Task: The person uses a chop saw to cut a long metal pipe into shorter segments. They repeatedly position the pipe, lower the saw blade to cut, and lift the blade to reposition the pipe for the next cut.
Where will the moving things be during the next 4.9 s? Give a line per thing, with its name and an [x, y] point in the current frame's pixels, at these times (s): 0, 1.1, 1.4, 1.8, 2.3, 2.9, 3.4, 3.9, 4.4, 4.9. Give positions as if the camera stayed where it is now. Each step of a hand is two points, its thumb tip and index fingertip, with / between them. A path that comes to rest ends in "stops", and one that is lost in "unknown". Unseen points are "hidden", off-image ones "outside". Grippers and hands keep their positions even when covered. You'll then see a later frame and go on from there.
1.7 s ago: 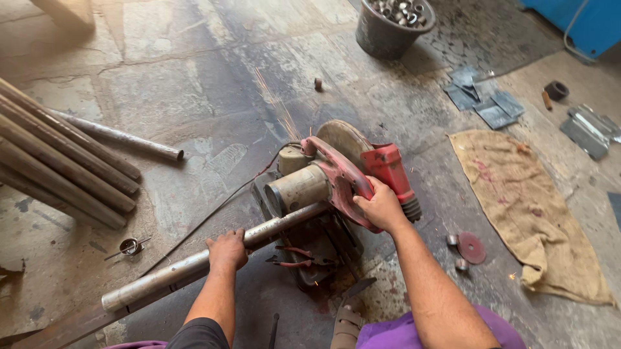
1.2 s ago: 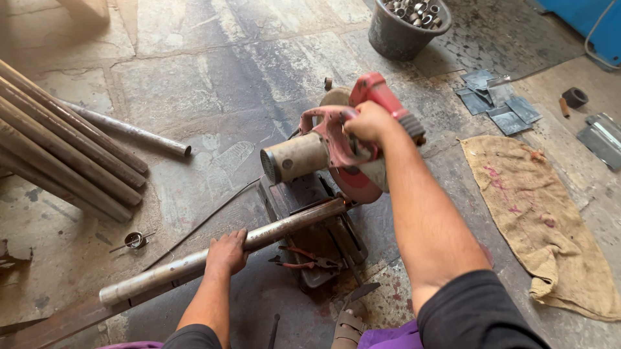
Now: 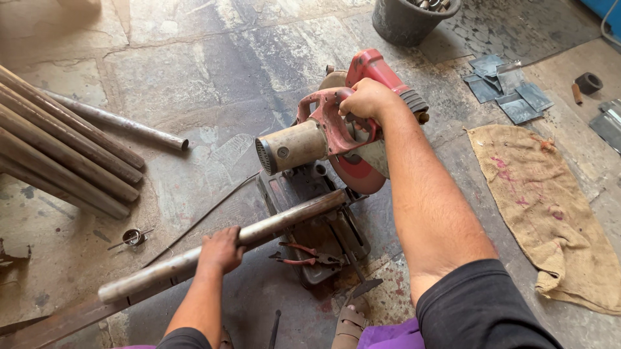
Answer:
red chop saw: [338, 131] [339, 127] [338, 130] [338, 129] [335, 135] [341, 156] [341, 159] stops
left hand: [243, 248]/[237, 227] [239, 239]/[236, 216] [239, 251]/[240, 227] [254, 246]/[253, 224] stops
right hand: [344, 112]/[347, 114] [342, 110]/[347, 110] [340, 109]/[345, 110] [343, 110]/[347, 112] [342, 115]/[345, 117] [352, 149]/[352, 144] [351, 152]/[351, 146] [352, 153]/[352, 146] [352, 154]/[353, 148] [353, 157]/[356, 150]

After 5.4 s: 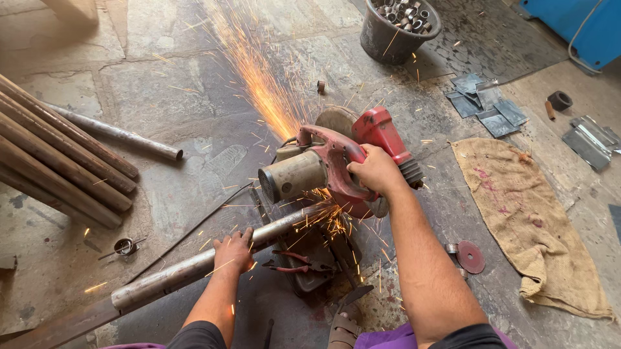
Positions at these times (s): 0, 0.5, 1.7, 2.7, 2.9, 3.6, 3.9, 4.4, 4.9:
long metal pipe: [227, 250] [226, 251] [225, 253] [224, 253] [224, 253] [225, 252] [227, 253] [236, 247] [245, 238]
red chop saw: [340, 170] [340, 174] [341, 179] [340, 182] [340, 182] [342, 183] [347, 183] [343, 149] [334, 136]
left hand: [246, 256]/[249, 230] [245, 253]/[250, 229] [245, 253]/[250, 229] [242, 252]/[251, 228] [243, 253]/[251, 229] [255, 252]/[254, 227] [257, 252]/[256, 228] [250, 248]/[247, 231] [259, 244]/[262, 224]
right hand: [349, 167]/[351, 160] [351, 174]/[352, 163] [354, 189]/[357, 174] [353, 195]/[358, 180] [355, 196]/[359, 181] [358, 197]/[361, 183] [362, 201]/[366, 187] [354, 142]/[351, 140] [334, 121]/[338, 122]

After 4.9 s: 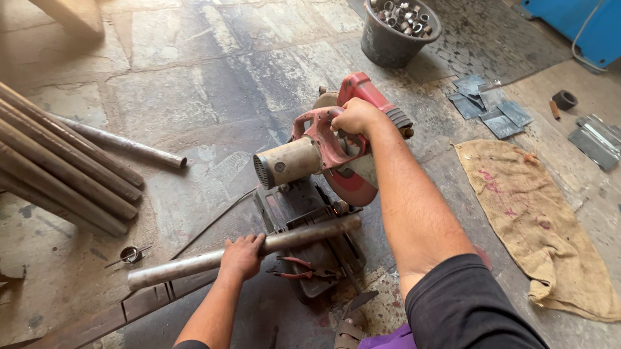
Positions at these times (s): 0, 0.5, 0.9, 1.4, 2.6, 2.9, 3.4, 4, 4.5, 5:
long metal pipe: [244, 251] [231, 256] [201, 262] [233, 241] [211, 261] [232, 259] [240, 255] stops
red chop saw: [334, 144] [334, 145] [333, 146] [334, 146] [337, 147] [334, 147] [333, 148] [336, 156] [338, 170] [339, 173]
left hand: [259, 257]/[262, 236] [249, 260]/[247, 235] [217, 266]/[215, 241] [253, 245]/[252, 221] [225, 264]/[226, 237] [247, 265]/[246, 239] [256, 256]/[246, 239] stops
right hand: [334, 129]/[337, 129] [336, 130]/[339, 129] [337, 130]/[339, 130] [338, 131]/[340, 131] [338, 133]/[340, 132] [337, 134]/[338, 131] [335, 134]/[335, 133] [340, 144]/[341, 146] [347, 162]/[347, 161] [346, 164]/[346, 162]

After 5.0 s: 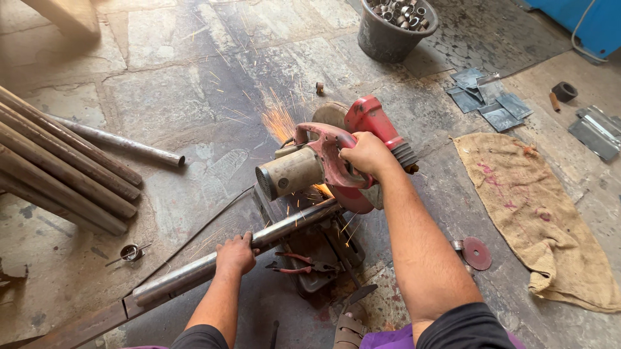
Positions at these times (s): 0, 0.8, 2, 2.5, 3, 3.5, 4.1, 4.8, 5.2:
red chop saw: [337, 165] [338, 166] [338, 168] [338, 170] [338, 173] [338, 176] stops
right hand: [343, 156]/[344, 154] [343, 157]/[342, 154] [345, 162]/[346, 157] [345, 166]/[347, 161] [345, 170]/[346, 162] [346, 176]/[347, 166] [346, 183]/[349, 167] [348, 189]/[350, 175] [348, 191]/[351, 176]

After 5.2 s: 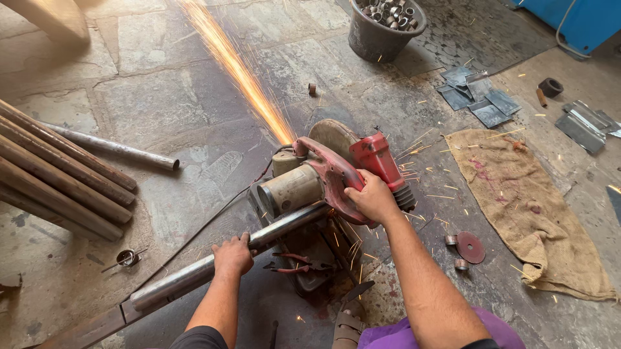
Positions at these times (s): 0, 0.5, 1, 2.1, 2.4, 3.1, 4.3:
long metal pipe: [233, 252] [231, 251] [231, 251] [232, 250] [238, 248] [252, 241] [243, 237]
red chop saw: [335, 180] [334, 181] [335, 181] [339, 182] [339, 169] [328, 132] [329, 130]
right hand: [347, 191]/[349, 175] [348, 192]/[351, 177] [348, 193]/[351, 178] [354, 197]/[355, 182] [351, 177]/[351, 168] [328, 115]/[333, 114] [330, 115]/[332, 116]

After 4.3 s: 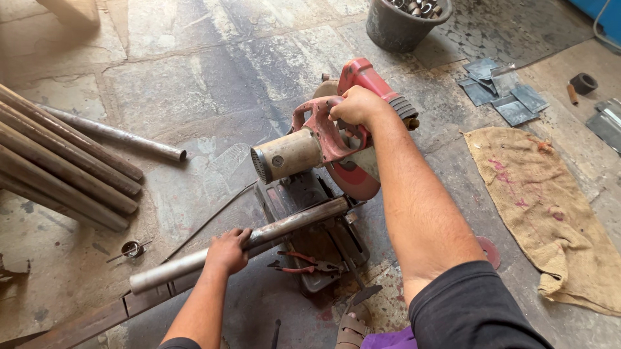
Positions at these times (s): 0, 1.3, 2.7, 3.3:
red chop saw: [333, 135] [333, 138] [335, 164] [336, 164]
left hand: [244, 252]/[249, 229] [260, 252]/[259, 227] [254, 249]/[242, 239] [254, 249]/[243, 238]
right hand: [333, 119]/[336, 119] [334, 121]/[336, 120] [342, 154]/[344, 153] [341, 155]/[343, 154]

